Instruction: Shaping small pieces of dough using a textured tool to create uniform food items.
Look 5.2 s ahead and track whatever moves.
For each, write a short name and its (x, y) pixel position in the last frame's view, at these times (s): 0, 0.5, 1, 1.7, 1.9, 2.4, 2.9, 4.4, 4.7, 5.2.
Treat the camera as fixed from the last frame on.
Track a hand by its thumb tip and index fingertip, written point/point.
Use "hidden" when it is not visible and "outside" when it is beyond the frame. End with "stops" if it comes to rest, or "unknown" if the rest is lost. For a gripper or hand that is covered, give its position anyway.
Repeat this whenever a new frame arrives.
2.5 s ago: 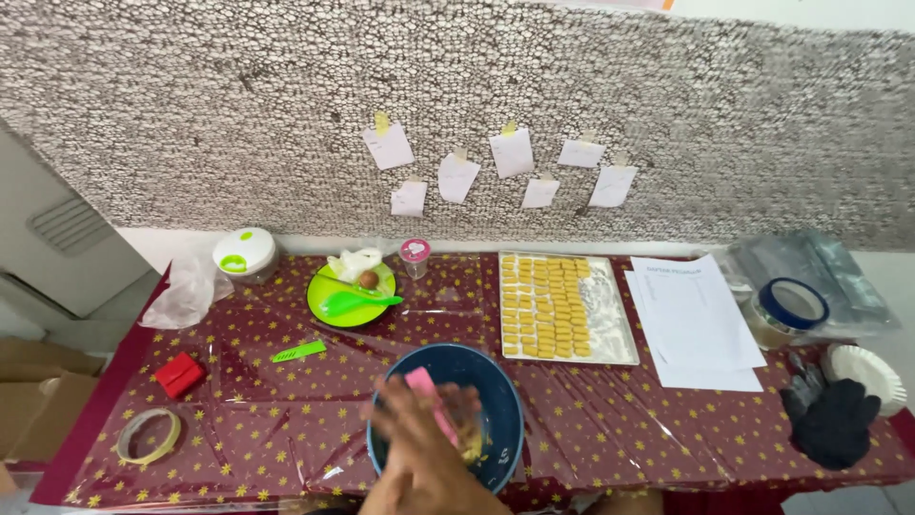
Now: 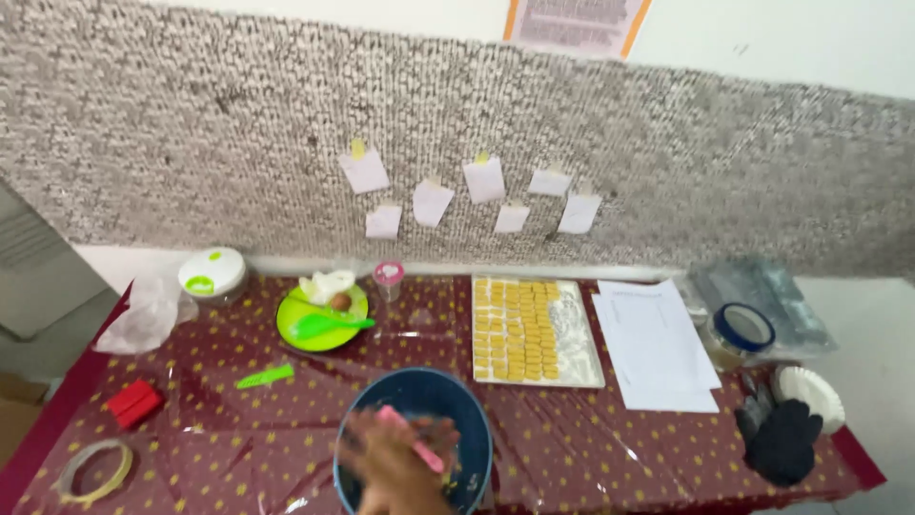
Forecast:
pink ridged shaping tool: (405, 433) (384, 422) (365, 411) (369, 404) (393, 407) (415, 402) (413, 407) (423, 415) stops
small piece of yellow dough: hidden hidden (394, 436) (435, 414) (442, 401) (425, 406) hidden (415, 423) stops
left hand: (369, 408)/(399, 392) (373, 489)/(419, 378) (390, 413)/(411, 402) (386, 418)/(392, 410) (396, 413)/(407, 419) (409, 410)/(425, 419) (408, 415)/(425, 419) (407, 424)/(418, 421) (408, 424)/(419, 418) (416, 432)/(418, 412)
right hand: (342, 422)/(381, 382) (363, 387)/(425, 406) (395, 439)/(383, 417) (434, 423)/(434, 411) (444, 407)/(444, 389) (427, 415)/(424, 401) (415, 429)/(411, 413) (413, 428)/(413, 400) stops

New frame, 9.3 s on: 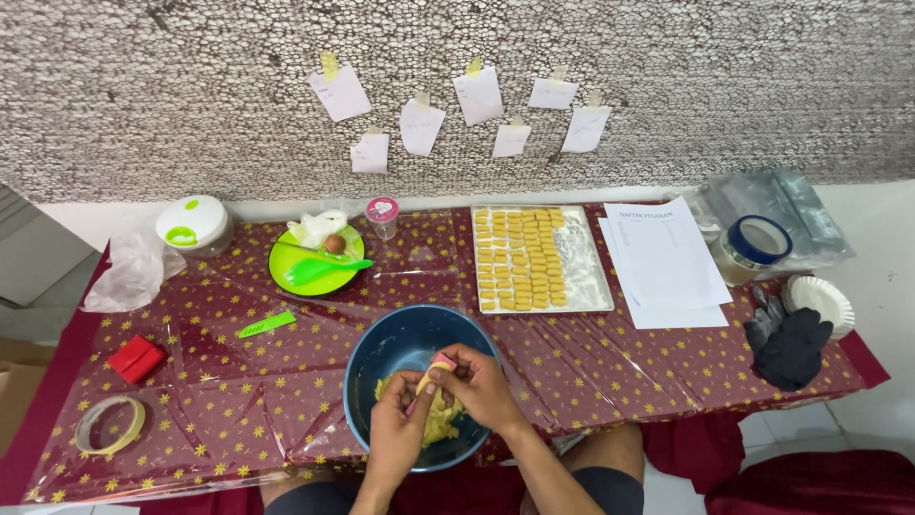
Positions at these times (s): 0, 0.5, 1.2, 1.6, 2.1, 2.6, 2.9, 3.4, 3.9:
pink ridged shaping tool: (442, 362) (439, 358) (432, 369) (425, 382) (416, 397) hidden hidden hidden hidden
left hand: (432, 382)/(432, 387) (428, 385)/(428, 359) (431, 383)/(436, 381) (430, 380)/(438, 388) (438, 388)/(427, 363) (423, 378)/(433, 383) stops
right hand: (428, 374)/(429, 368) (437, 371)/(430, 349) (434, 368)/(426, 363) (432, 368)/(432, 378) (436, 363)/(424, 358) (433, 369)/(426, 365) (430, 370)/(433, 377) stops

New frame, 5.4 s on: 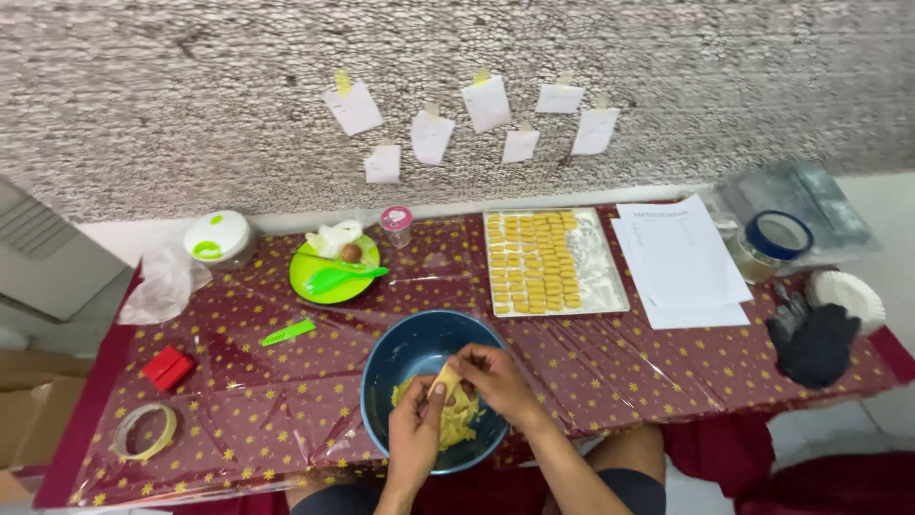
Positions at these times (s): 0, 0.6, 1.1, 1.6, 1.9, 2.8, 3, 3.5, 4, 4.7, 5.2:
pink ridged shaping tool: hidden hidden hidden (417, 399) (434, 364) (450, 358) (452, 358) (427, 394) (436, 394) (445, 385) (447, 380)
small piece of yellow dough: (448, 379) (451, 383) (434, 382) (421, 369) (434, 369) (450, 364) (450, 365) (436, 367) (451, 360) (458, 358) (460, 357)
left hand: (442, 386)/(451, 390) (433, 385)/(449, 397) (412, 379)/(435, 387) (405, 375)/(423, 371) (420, 375)/(430, 396) (434, 380)/(452, 380) (437, 381)/(454, 380) (420, 375)/(440, 371) (433, 391)/(445, 361) (438, 396)/(449, 365) (443, 390)/(451, 366)
right hand: (451, 363)/(454, 377) (455, 364)/(454, 380) (444, 373)/(436, 372) (442, 365)/(438, 369) (431, 381)/(439, 384) (439, 374)/(445, 375) (441, 369)/(447, 373) (440, 377)/(441, 341) (438, 383)/(450, 334) (446, 374)/(456, 337) (445, 374)/(456, 338)

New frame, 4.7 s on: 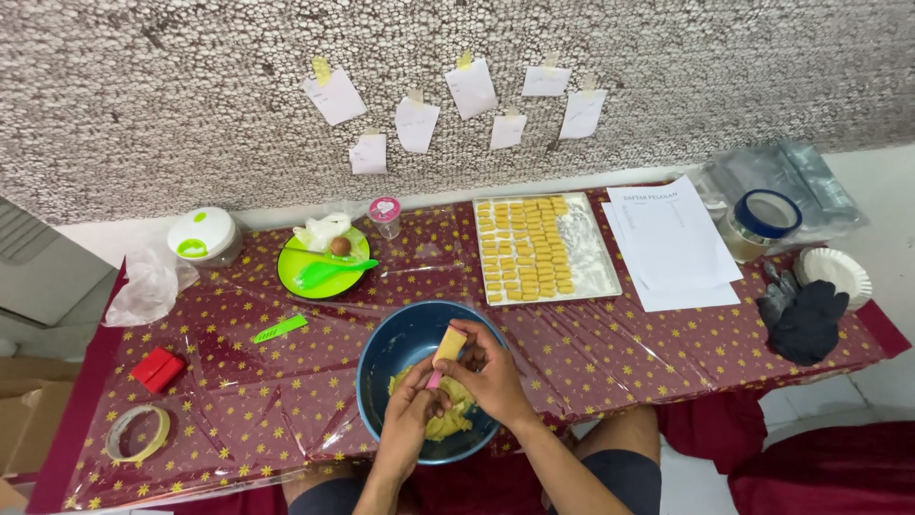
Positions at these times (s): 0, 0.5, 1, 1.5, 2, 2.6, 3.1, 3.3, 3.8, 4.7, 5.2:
right hand: (437, 365)/(447, 327) (436, 365)/(446, 328) (441, 360)/(449, 332) (446, 354)/(450, 334) (453, 348)/(456, 332) (457, 345)/(459, 327) (457, 344)/(459, 327) (460, 343)/(460, 329) (460, 342)/(458, 332) (464, 333)/(451, 335) (457, 343)/(454, 336)

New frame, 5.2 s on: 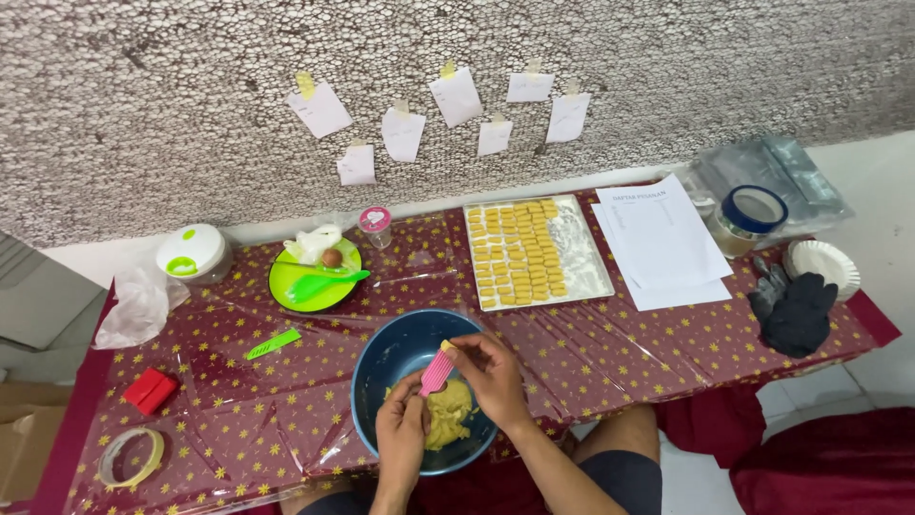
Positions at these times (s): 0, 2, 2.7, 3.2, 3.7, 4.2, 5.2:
pink ridged shaping tool: (437, 369) (412, 373) (384, 356) (392, 350) (395, 348) stops
small piece of yellow dough: (446, 346) (551, 218) hidden hidden hidden hidden hidden
left hand: (421, 396)/(436, 373) (394, 407)/(397, 379) (384, 386)/(381, 370) (392, 379)/(392, 363) stops
right hand: (450, 352)/(447, 345) (552, 228)/(549, 210) (450, 416)/(431, 402) (432, 412)/(432, 408) (434, 408)/(443, 404) (440, 411)/(437, 399) (451, 435)/(444, 430)

